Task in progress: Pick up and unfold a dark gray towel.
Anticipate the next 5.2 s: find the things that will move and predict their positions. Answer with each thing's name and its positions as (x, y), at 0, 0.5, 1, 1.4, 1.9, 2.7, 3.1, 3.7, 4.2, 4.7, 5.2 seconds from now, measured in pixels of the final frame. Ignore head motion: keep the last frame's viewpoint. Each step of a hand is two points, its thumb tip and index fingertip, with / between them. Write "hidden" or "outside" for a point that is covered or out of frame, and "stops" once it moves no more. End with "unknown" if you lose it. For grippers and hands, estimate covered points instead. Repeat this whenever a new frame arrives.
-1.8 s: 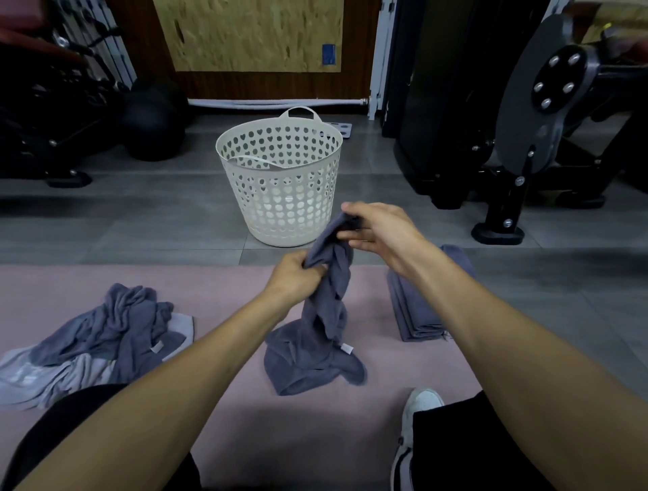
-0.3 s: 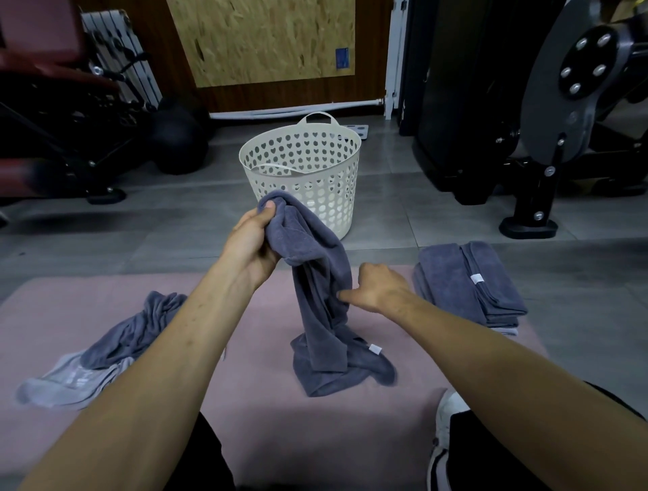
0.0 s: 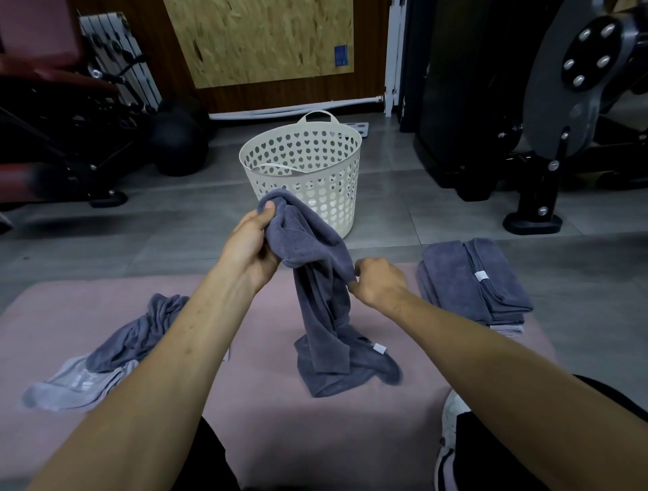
dark gray towel with white logo: (323, 299) (320, 302) (315, 295) (314, 310) (330, 307) (340, 291) (326, 150) outside (315, 107) (302, 3) (322, 64)
left hand: (275, 205)/(286, 203) (276, 210)/(285, 210) (268, 208)/(276, 210) (276, 227)/(275, 226) (315, 225)/(311, 219) (278, 199)/(282, 197) outside unknown
right hand: (352, 281)/(357, 275) (355, 267)/(354, 273) (349, 253)/(343, 259) (315, 231)/(319, 234) (340, 229)/(345, 225) (411, 184)/(402, 177) outside unknown

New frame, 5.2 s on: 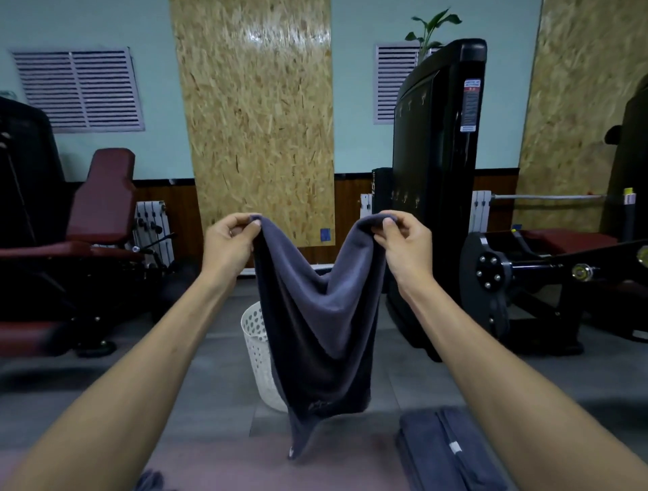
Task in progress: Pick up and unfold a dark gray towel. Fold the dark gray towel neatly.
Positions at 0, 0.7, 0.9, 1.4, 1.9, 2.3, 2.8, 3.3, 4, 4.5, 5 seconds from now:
dark gray towel with white logo: (322, 329) outside outside outside outside outside outside outside outside outside outside
left hand: (257, 223)/(261, 218) (297, 437)/(298, 439) outside outside/(270, 490) (267, 484)/(268, 480) (266, 481)/(262, 477) (275, 476)/(275, 474) (330, 479)/(328, 481) (329, 488)/(328, 490) (329, 487)/(329, 488) (321, 473)/(323, 475)
right hand: (387, 221)/(376, 216) (367, 417)/(365, 434) (361, 463)/(366, 477) (330, 468)/(330, 476) (316, 477)/(318, 488) (313, 482)/outside (319, 478)/(320, 490) (376, 481)/(373, 483) (376, 479)/(377, 474) (375, 478)/(377, 478) (357, 451)/(356, 454)

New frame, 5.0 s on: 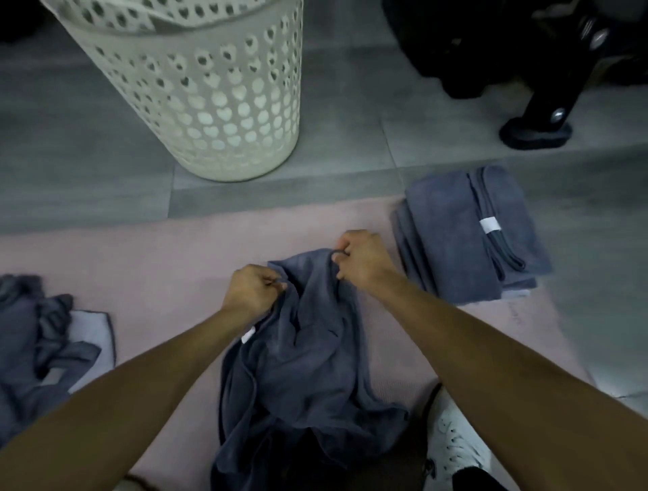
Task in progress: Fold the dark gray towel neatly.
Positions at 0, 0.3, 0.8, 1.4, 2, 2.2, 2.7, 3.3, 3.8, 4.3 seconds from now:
dark gray towel with white logo: (302, 370) (299, 386) (268, 422) (292, 487) (261, 323) (274, 408) (277, 454) (292, 439) (308, 388) (302, 380)
left hand: (281, 283)/(283, 286) (213, 259)/(218, 266) outside (57, 262)/(64, 289) (110, 372)/(105, 394) (122, 434)/(126, 446) outside (278, 422)/(294, 417) (325, 330)/(329, 288) (327, 333)/(331, 287)
right hand: (340, 255)/(338, 259) (375, 239)/(368, 256) (572, 285)/(511, 317) (454, 233)/(433, 254) (423, 341)/(409, 329) (423, 417)/(411, 408) outside (389, 412)/(391, 402) (387, 303)/(378, 294) (386, 271)/(378, 273)

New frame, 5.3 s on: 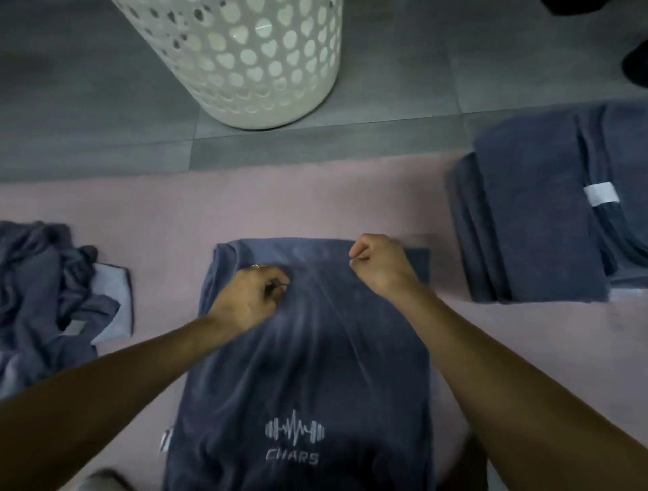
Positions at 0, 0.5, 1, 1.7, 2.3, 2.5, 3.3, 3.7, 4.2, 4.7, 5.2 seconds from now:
dark gray towel with white logo: (309, 364) (305, 348) (306, 348) (302, 400) (302, 400) (307, 389) (307, 398) (304, 406) (298, 390) (294, 364) (294, 359)
left hand: (275, 289)/(288, 286) (208, 249)/(216, 247) (207, 254)/(220, 241) (242, 328)/(246, 311) outside outside outside outside outside outside outside
right hand: (356, 260)/(350, 258) (284, 258)/(280, 262) (278, 264)/(279, 256) (313, 329)/(319, 327) outside outside outside outside outside outside outside

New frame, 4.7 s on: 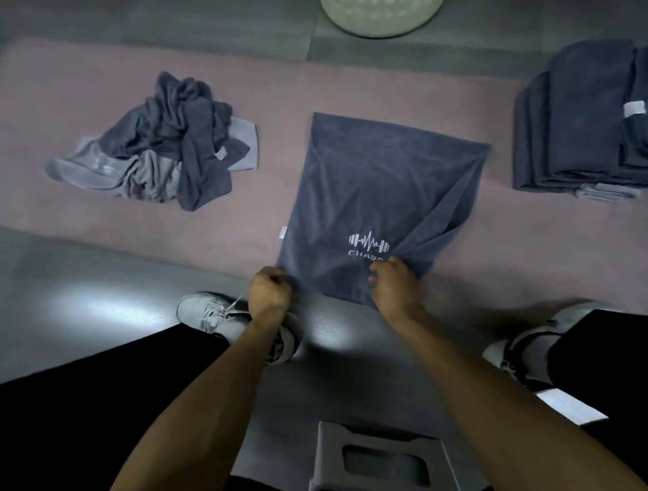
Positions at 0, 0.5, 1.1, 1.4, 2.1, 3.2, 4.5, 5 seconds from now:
dark gray towel with white logo: (373, 205) (372, 202) (390, 193) (419, 160) (446, 81) (394, 221) (387, 211) (389, 204)
left hand: (280, 283)/(284, 276) (282, 273)/(280, 270) (323, 212)/(323, 219) (337, 79)/(340, 99) outside (309, 241)/(312, 242) (428, 165)/(426, 161) (479, 163)/(482, 163)
right hand: (379, 276)/(373, 274) (375, 276)/(369, 267) (492, 213)/(485, 209) outside outside (504, 265)/(494, 259) (489, 174)/(488, 174) (500, 193)/(496, 189)

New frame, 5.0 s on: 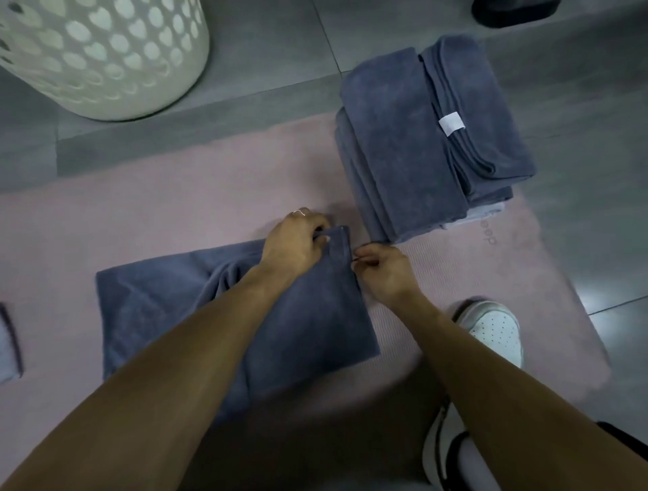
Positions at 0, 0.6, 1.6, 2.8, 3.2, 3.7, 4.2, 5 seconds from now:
dark gray towel with white logo: (248, 316) (222, 350) (183, 409) (199, 366) (199, 379) (182, 408) hidden hidden
left hand: (319, 237)/(325, 233) (262, 283)/(271, 261) (180, 416)/(184, 414) (223, 409)/(228, 388) (190, 405)/(201, 386) (155, 424)/(170, 388) unknown
right hand: (361, 262)/(356, 257) (359, 304)/(356, 313) (342, 387)/(352, 403) (343, 384)/(347, 390) (357, 382)/(368, 385) (373, 380)/(378, 397) unknown

